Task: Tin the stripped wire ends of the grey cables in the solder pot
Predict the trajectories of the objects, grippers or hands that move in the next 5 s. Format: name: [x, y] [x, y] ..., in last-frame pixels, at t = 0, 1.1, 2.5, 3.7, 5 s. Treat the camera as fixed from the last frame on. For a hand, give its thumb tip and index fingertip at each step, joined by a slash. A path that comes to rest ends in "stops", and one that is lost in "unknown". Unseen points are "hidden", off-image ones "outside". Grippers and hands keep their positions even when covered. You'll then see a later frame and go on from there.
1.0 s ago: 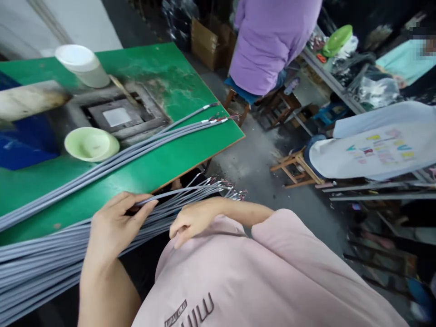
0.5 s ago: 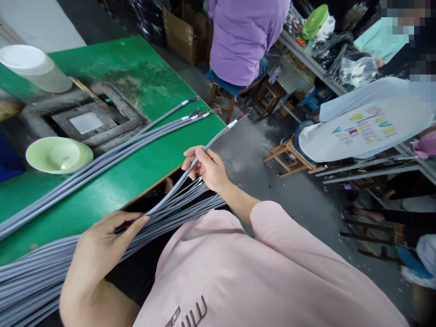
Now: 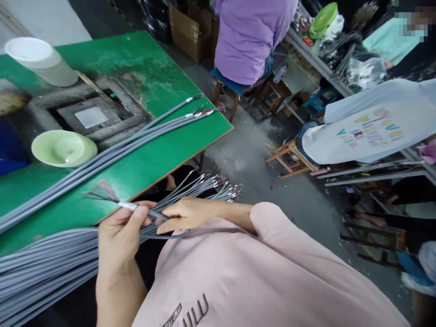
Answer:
grey cable with stripped wire ends: [157, 215] [163, 255] [164, 251] [160, 228] [144, 186]
left hand: [148, 207]/[147, 216] [101, 214]/[114, 212] [110, 212]/[118, 209] [110, 207]/[119, 211] [80, 210]/[82, 206]
right hand: [155, 230]/[169, 228] [150, 219]/[154, 228] [148, 218]/[152, 226] [120, 204]/[125, 213] [59, 145]/[76, 145]

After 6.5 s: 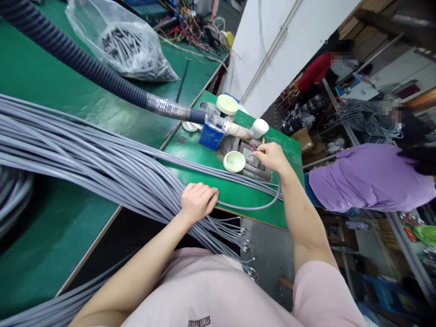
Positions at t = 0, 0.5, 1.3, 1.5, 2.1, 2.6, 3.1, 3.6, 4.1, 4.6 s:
grey cable with stripped wire ends: [251, 208] [246, 211] [249, 205] [248, 204] [250, 207] [259, 258] [245, 273] [236, 278] [234, 290] [231, 285]
right hand: [255, 153]/[255, 157] [237, 161]/[239, 163] [256, 153]/[257, 155] [256, 154]/[256, 155] [258, 154]/[260, 159] [252, 204]/[252, 213] [250, 224]/[246, 215] [247, 228]/[244, 213] [241, 217]/[241, 221] [255, 199]/[253, 208]

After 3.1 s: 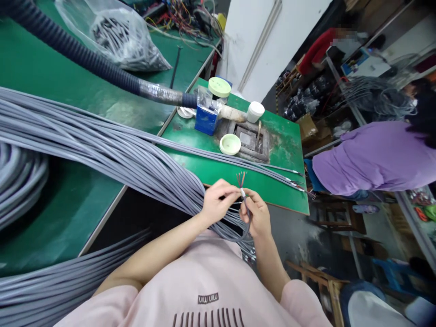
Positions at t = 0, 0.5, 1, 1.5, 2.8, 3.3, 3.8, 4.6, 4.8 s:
grey cable with stripped wire ends: [240, 238] [232, 243] [228, 250] [225, 246] [253, 225] [240, 180] [238, 183] [243, 180] [244, 168]
left hand: [239, 191]/[240, 191] [240, 193]/[243, 197] [241, 210]/[241, 212] [230, 201]/[232, 202] [219, 174]/[221, 174] [206, 170]/[207, 169] [205, 171]/[206, 169] [204, 171]/[205, 169] [200, 169]/[203, 166]
right hand: [244, 197]/[241, 190] [241, 201]/[239, 189] [234, 190]/[235, 194] [247, 173]/[246, 182] [246, 168]/[240, 160] [242, 127]/[239, 131] [236, 132]/[234, 135] [247, 127]/[244, 129] [264, 119]/[260, 123]

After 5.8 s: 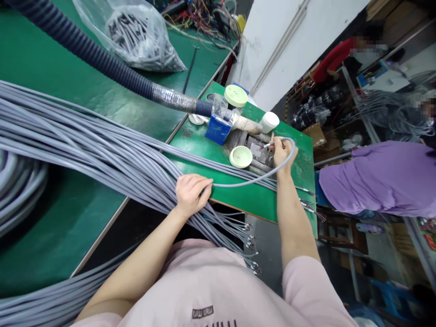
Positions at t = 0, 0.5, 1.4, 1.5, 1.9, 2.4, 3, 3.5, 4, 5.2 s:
grey cable with stripped wire ends: [252, 182] [273, 277] [251, 277] [250, 280] [252, 277] [258, 264] [240, 255] hidden hidden hidden
grey cable with stripped wire ends: [221, 171] [221, 171] [221, 171] [221, 171] [221, 171] [221, 171] [253, 180] [259, 197] [256, 273] [223, 287]
left hand: [210, 184]/[213, 182] [227, 198]/[230, 195] [255, 238]/[254, 238] [255, 238]/[253, 238] [256, 238]/[253, 237] [262, 234]/[252, 243] [247, 188]/[248, 180] [252, 197]/[248, 196] [249, 242]/[248, 233] [242, 220]/[238, 215]
right hand: [277, 137]/[272, 140] [267, 224]/[270, 216] [251, 239]/[249, 251] [251, 239]/[247, 249] [251, 238]/[245, 246] [257, 248]/[257, 260] [251, 252]/[250, 260] [252, 229]/[245, 222] [276, 235]/[263, 238] [245, 235]/[239, 246]

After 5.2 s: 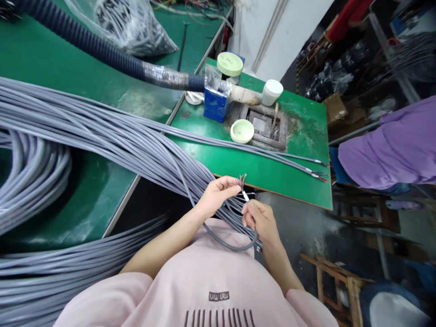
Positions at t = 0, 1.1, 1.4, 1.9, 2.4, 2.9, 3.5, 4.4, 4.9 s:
grey cable with stripped wire ends: [228, 246] [234, 246] [235, 245] [235, 243] [237, 243] [237, 227] [252, 231] [256, 195] [249, 186]
left hand: [243, 187]/[240, 185] [234, 185]/[234, 189] [238, 192]/[235, 193] [235, 191]/[232, 194] [235, 198]/[233, 198] [238, 195]/[235, 198] [252, 202]/[250, 200] [223, 165]/[224, 166] [225, 169]/[226, 169]
right hand: [248, 203]/[243, 215] [246, 206]/[242, 219] [244, 206]/[241, 219] [243, 209]/[240, 221] [241, 211]/[239, 224] [244, 208]/[239, 206] [249, 200]/[245, 194] [264, 138]/[266, 150] [244, 130]/[247, 136]

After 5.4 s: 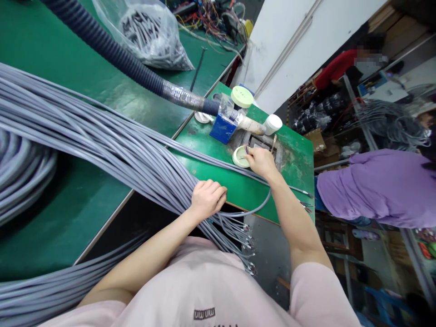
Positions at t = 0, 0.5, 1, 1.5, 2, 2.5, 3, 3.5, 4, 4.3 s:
grey cable with stripped wire ends: [249, 213] [241, 221] [241, 222] [255, 220] [251, 204] [250, 201] [253, 208] [248, 211] [253, 205] [252, 204]
left hand: [224, 193]/[226, 192] [243, 187]/[242, 187] [244, 187]/[239, 190] [249, 194]/[247, 188] [222, 178]/[221, 170] [221, 178]/[224, 174] [223, 180]/[224, 165] stops
right hand: [246, 156]/[247, 160] [251, 184]/[248, 191] [245, 189]/[243, 195] [264, 168]/[266, 179] [268, 150]/[270, 155] [264, 150]/[265, 151] [260, 148]/[265, 156] [246, 155]/[247, 157] [268, 147]/[270, 152] [267, 149]/[268, 151]

